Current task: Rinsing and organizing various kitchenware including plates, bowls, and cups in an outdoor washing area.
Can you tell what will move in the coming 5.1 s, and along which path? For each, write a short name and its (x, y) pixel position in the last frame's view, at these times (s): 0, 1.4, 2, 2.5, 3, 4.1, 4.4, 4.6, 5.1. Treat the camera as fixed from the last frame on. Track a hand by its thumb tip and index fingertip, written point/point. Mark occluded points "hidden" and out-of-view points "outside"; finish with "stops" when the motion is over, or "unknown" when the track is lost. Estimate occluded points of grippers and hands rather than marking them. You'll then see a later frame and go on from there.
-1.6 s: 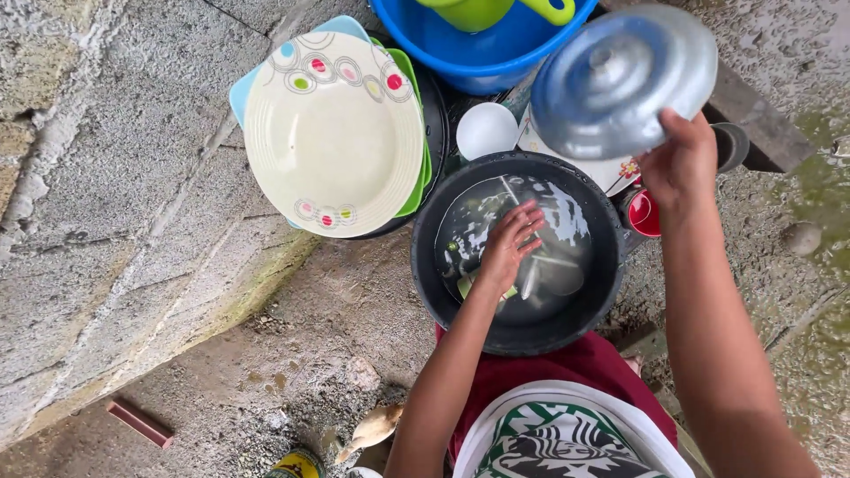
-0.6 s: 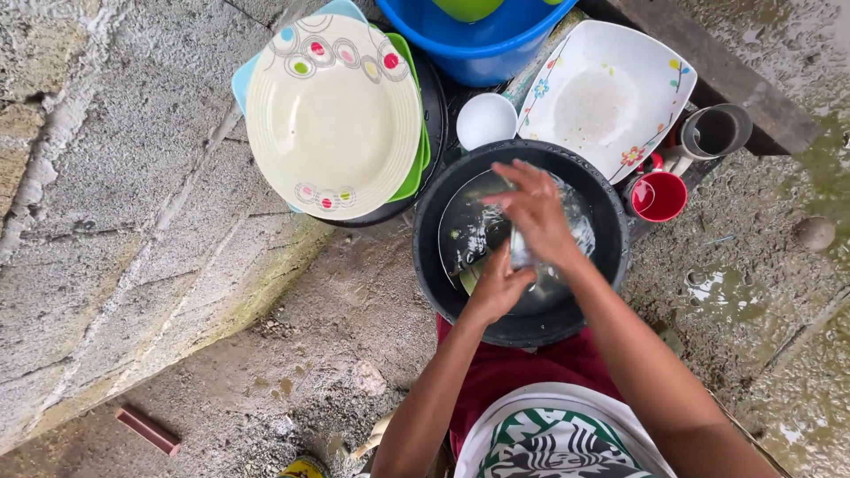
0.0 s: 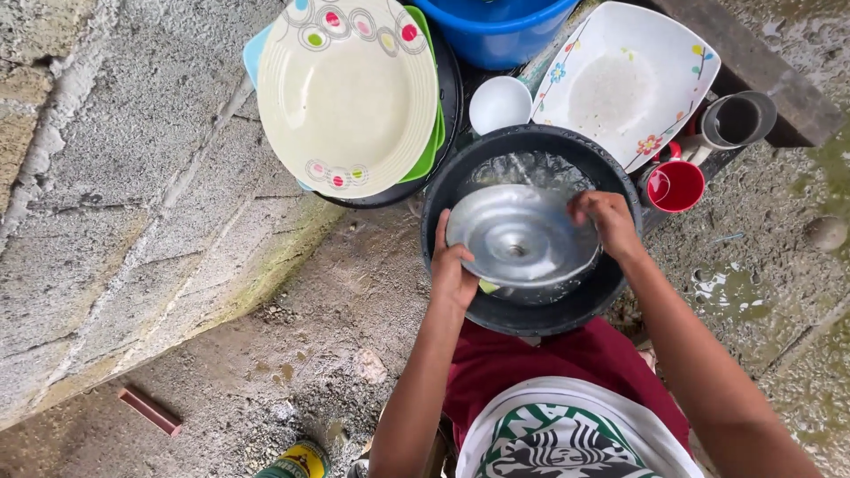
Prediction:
round metal pot lid: (522, 236) (474, 172) (480, 174) (459, 192) stops
square white floral plate: (624, 86) (606, 85) (613, 85) (613, 85) (685, 84) (507, 231) (486, 260) (486, 266) (495, 268)
left hand: (470, 254)/(444, 210) (447, 212)/(463, 192) (471, 228)/(472, 200) (521, 242)/(530, 204) (529, 211)/(511, 172) (457, 211)/(447, 200) (454, 220)/(435, 204) (473, 228)/(447, 209) (490, 240)/(460, 213)
right hand: (583, 203)/(579, 211) (657, 67)/(671, 16) (629, 48)/(621, 1) (614, 20)/(622, 4) (779, 8)/(761, 24) (494, 295)/(472, 265) (569, 212)/(561, 203) (574, 191)/(551, 190) (534, 237)/(533, 209)

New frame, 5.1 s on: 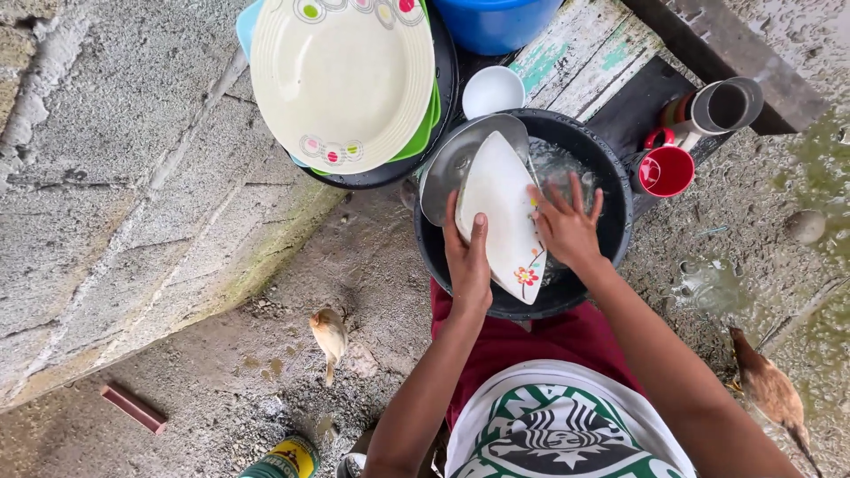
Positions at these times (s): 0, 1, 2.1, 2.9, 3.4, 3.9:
square white floral plate: (502, 215) (594, 239) (602, 238) (608, 202) (339, 67) (314, 54)
left hand: (489, 210)/(459, 187) (629, 199)/(659, 180) (622, 187)/(631, 153) (485, 201)/(482, 170) (267, 168)/(249, 148) (261, 144)/(221, 134)
right hand: (531, 218)/(530, 190) (617, 253)/(612, 242) (625, 254)/(621, 226) (678, 287)/(630, 272) (472, 105)/(452, 45) (516, 109)/(504, 91)

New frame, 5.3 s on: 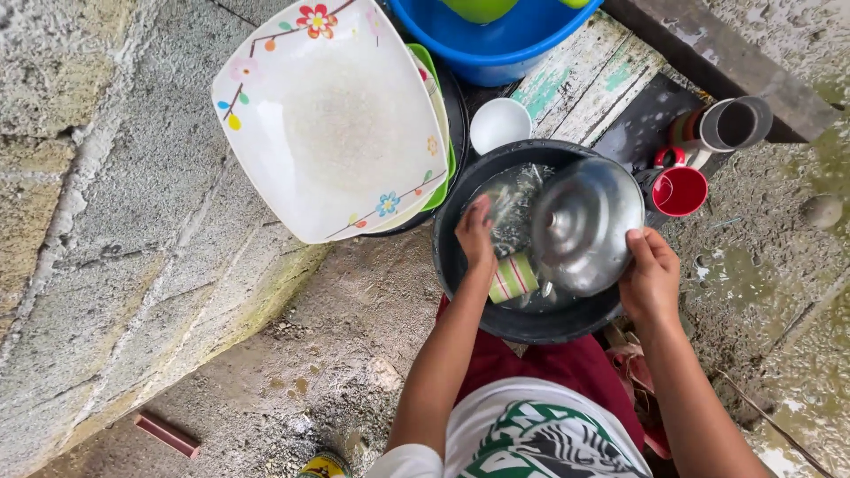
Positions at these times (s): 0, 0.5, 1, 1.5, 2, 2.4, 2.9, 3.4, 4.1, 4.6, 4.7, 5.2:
round metal pot lid: (587, 226) (558, 223) (540, 216) (545, 205) (593, 217) (320, 143) (292, 136) stops
green striped mug: (511, 278) (511, 278) (511, 278) (511, 278) (511, 278) (499, 274) (517, 261) (507, 239) (522, 236) (574, 113) (592, 78) (587, 83)
left hand: (484, 206)/(491, 196) (614, 209)/(636, 194) (526, 207)/(517, 196) (554, 234)/(535, 200) (587, 315)/(607, 308) (383, 196)/(402, 180) (468, 265)/(463, 235) (485, 224)/(493, 236) (499, 208)/(509, 219) (510, 194)/(506, 177) (520, 205)/(531, 181) (519, 219)/(530, 209)
right hand: (633, 234)/(627, 234) (597, 222)/(588, 222) (603, 178)/(594, 184) (572, 173)/(546, 150) (577, 197)/(556, 205) (506, 268)/(510, 264) (530, 224)/(526, 235) (555, 194)/(550, 192) (525, 202)/(522, 201) (573, 138)/(570, 130) (586, 111)/(589, 104) (585, 112)/(576, 88)

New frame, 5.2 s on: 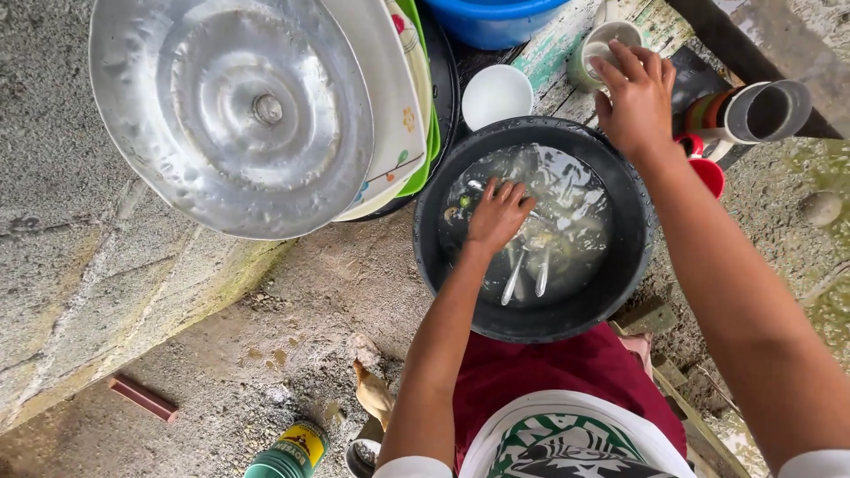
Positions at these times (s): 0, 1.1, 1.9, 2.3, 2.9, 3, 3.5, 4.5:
bunch of metal spoons and ladles: (534, 252) (532, 260) (561, 235) (574, 213) (554, 186) (555, 184) (546, 202) (575, 195)
left hand: (515, 208)/(528, 198) (515, 251)/(523, 238) (509, 197)/(494, 178) (498, 178)/(495, 173) (528, 169)/(517, 169) (509, 162)/(499, 159) (535, 174)/(528, 164) (517, 158)/(521, 155)
right hand: (600, 91)/(593, 62) (556, 195)/(551, 186) (561, 190)/(574, 197) (558, 188)/(582, 181) (545, 185)/(570, 170) (554, 192)/(576, 172) (544, 196)/(554, 178) (545, 186)/(565, 180)

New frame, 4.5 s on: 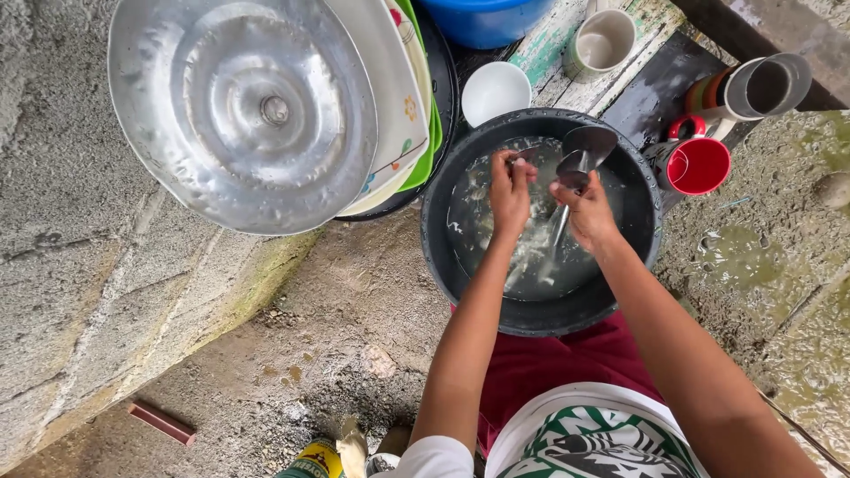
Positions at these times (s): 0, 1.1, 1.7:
bunch of metal spoons and ladles: (575, 186) (595, 194) (555, 208)
left hand: (518, 161)/(522, 158) (530, 237)/(521, 221) (540, 218)/(536, 217)
right hand: (548, 188)/(567, 180) (576, 173)/(572, 182) (547, 203)/(561, 201)

